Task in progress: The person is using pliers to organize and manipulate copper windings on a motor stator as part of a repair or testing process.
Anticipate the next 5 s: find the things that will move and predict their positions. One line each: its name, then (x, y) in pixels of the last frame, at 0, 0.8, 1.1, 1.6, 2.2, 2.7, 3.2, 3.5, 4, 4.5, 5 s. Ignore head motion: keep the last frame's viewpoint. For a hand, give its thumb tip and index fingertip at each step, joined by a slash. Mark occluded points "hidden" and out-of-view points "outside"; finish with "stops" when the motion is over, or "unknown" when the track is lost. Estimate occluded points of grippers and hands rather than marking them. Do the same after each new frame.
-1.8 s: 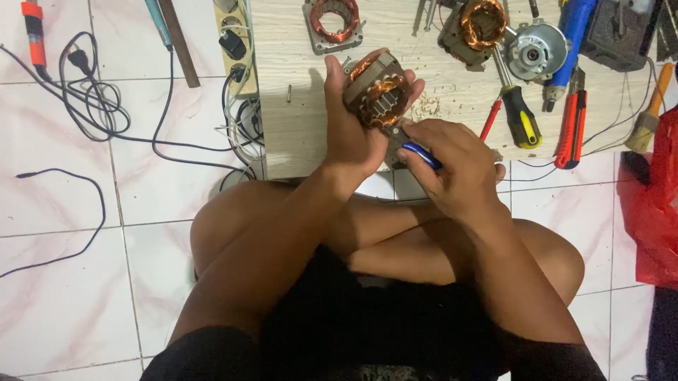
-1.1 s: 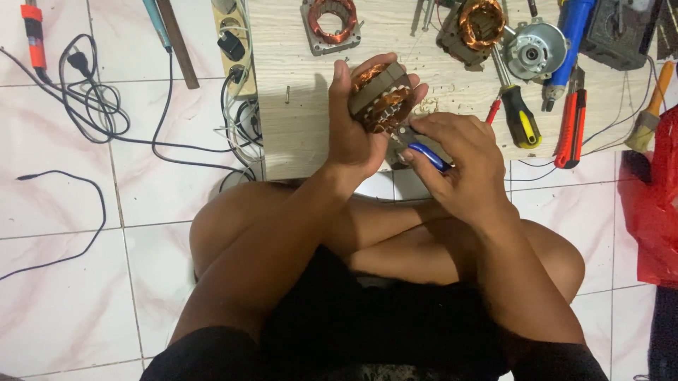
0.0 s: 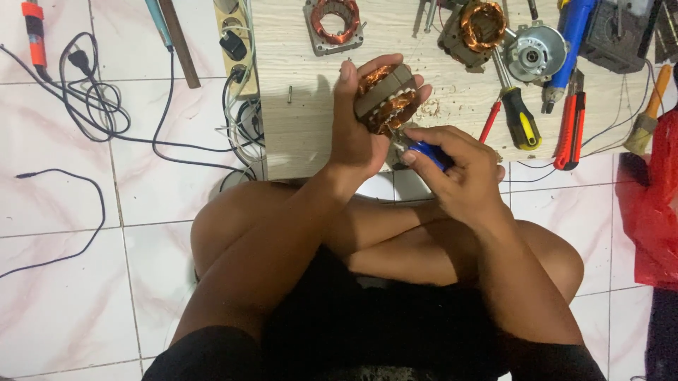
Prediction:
left hand: (345, 69)/(398, 59) (344, 70)/(393, 57) (349, 73)/(396, 61) (351, 79)/(394, 63) (354, 78)/(395, 65) (350, 73)/(396, 63) (339, 69)/(389, 61) (339, 69)/(388, 59) (352, 78)/(394, 67) (357, 83)/(397, 72) (356, 84)/(396, 71)

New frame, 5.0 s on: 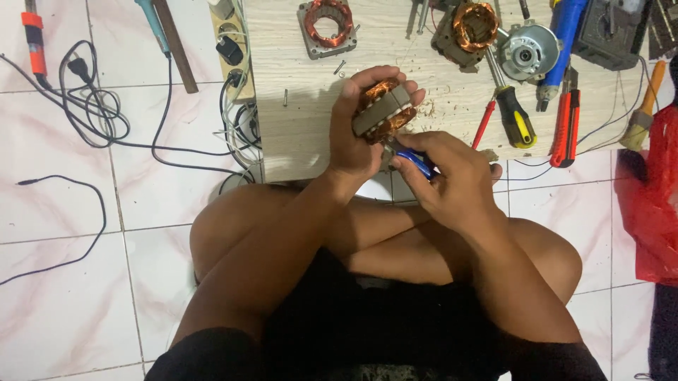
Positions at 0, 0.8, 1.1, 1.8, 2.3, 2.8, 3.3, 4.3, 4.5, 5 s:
motor stator with copper windings: (385, 110) (384, 94) (386, 79) (364, 71) (350, 68) (374, 48) (428, 45) (445, 62) (443, 58) (448, 49)
blue-handled cutting pliers: (410, 158) (415, 148) (416, 128) (479, 81) (455, 80) (429, 72) (522, 60) stops
left hand: (351, 87)/(390, 72) (341, 67)/(391, 55) (355, 55)/(372, 32) (317, 37)/(361, 30) (320, 42)/(329, 28) (357, 38)/(359, 3) (428, 44)/outside (465, 64)/(443, 4) (458, 50)/outside (453, 54)/outside
right hand: (396, 164)/(402, 138) (403, 156)/(403, 132) (404, 130)/(410, 109) (469, 85)/(489, 58) (444, 94)/(462, 63) (416, 85)/(439, 57) (500, 68)/(501, 41) (472, 86)/(492, 60) (473, 84)/(489, 58) (473, 78)/(485, 56)

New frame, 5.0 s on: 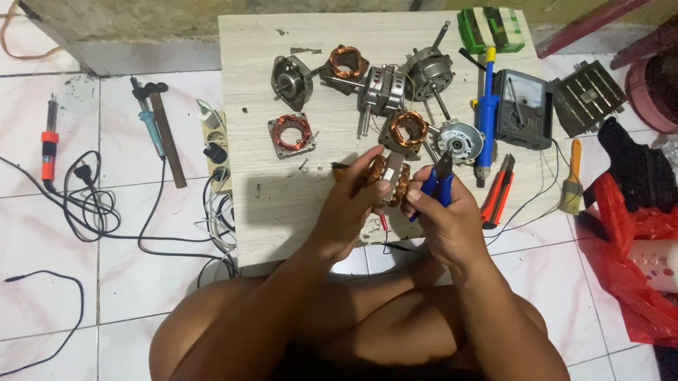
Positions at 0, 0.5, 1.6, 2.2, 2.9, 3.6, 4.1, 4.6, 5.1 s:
motor stator with copper windings: (389, 178) (382, 170) (374, 175) (373, 166) stops
blue-handled cutting pliers: (440, 180) (451, 194) (429, 200) (426, 201) (421, 198) (426, 198) (424, 196) (421, 195) (419, 194)
left hand: (388, 182)/(381, 148) (380, 172)/(374, 135) (390, 176)/(374, 143) (386, 178)/(365, 139) (387, 187)/(355, 143) (386, 191)/(354, 145) stops
right hand: (410, 194)/(416, 179) (436, 199)/(438, 170) (417, 201)/(421, 181) (409, 200)/(420, 174) (407, 198)/(416, 173) (411, 198)/(419, 179) (412, 192)/(418, 175) (409, 193)/(414, 175) (402, 192)/(407, 179)

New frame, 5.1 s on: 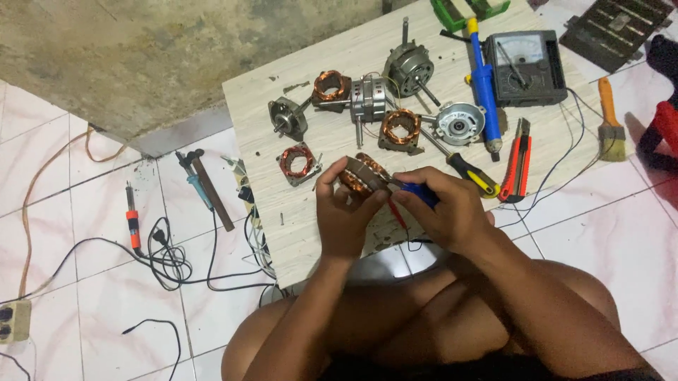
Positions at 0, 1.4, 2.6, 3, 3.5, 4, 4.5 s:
left hand: (390, 195)/(348, 164) (376, 190)/(347, 165) (369, 191)/(342, 162) stops
right hand: (398, 192)/(399, 180) (395, 189)/(403, 165) (398, 189)/(399, 166) (393, 191)/(398, 167) (387, 190)/(394, 166) (398, 188)/(401, 171) (395, 191)/(399, 168)

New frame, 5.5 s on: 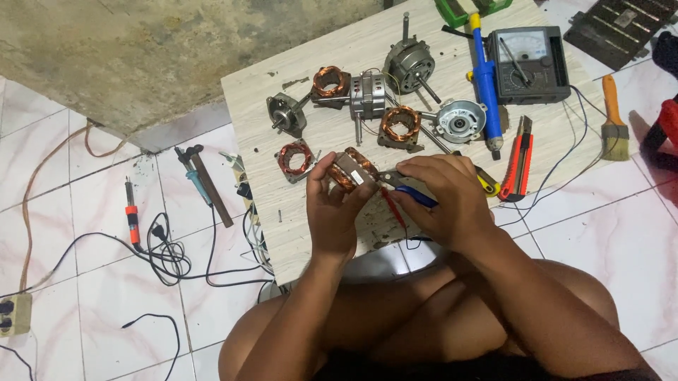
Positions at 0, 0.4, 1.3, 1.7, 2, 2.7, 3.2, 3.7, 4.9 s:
motor stator with copper windings: (353, 171) (353, 172) (349, 176) (356, 176) (368, 174) (393, 190) (432, 151) (377, 165) (344, 153)
blue-handled cutting pliers: (408, 187) (405, 188) (420, 181) (411, 186) (402, 185) (420, 202) (460, 151) (425, 158) (399, 180)
left hand: (378, 189)/(336, 158) (380, 190)/(335, 159) (347, 183)/(332, 154) (330, 187)/(337, 149) (371, 193)/(349, 148) (376, 214)/(383, 159) (358, 172)/(353, 162) (346, 153)/(378, 144) (309, 155)/(350, 133)
right hand: (395, 190)/(400, 167) (392, 191)/(395, 167) (407, 183)/(411, 161) (379, 204)/(393, 171) (390, 184)/(387, 186) (408, 200)/(392, 182) (448, 162)/(444, 145) (405, 165)/(417, 150) (394, 185)/(394, 161)

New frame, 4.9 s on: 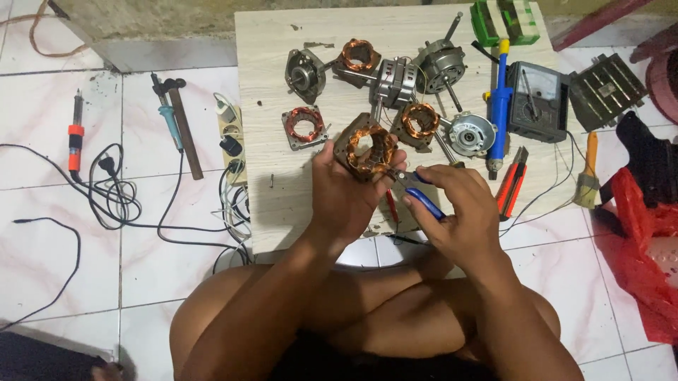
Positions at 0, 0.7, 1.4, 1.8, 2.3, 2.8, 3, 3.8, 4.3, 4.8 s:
blue-handled cutting pliers: (417, 192) (414, 188) (417, 189) (414, 184) (411, 183) (410, 185) (409, 184) (412, 175) (406, 180) (414, 170)
left hand: (329, 140)/(375, 129) (335, 141)/(372, 131) (340, 142)/(362, 117) (341, 137)/(367, 113) (344, 136)/(363, 112) (332, 129)/(370, 120) (328, 134)/(365, 126) (340, 125)/(355, 106) (351, 143)/(344, 113) (350, 140)/(345, 104)
right hand: (410, 195)/(418, 172) (400, 196)/(411, 176) (406, 186)/(415, 168) (404, 182)/(413, 165) (404, 188)/(407, 176) (403, 188)/(408, 168) (403, 187)/(408, 166) (405, 182)/(412, 160) (415, 166)/(402, 170) (407, 176)/(405, 155)

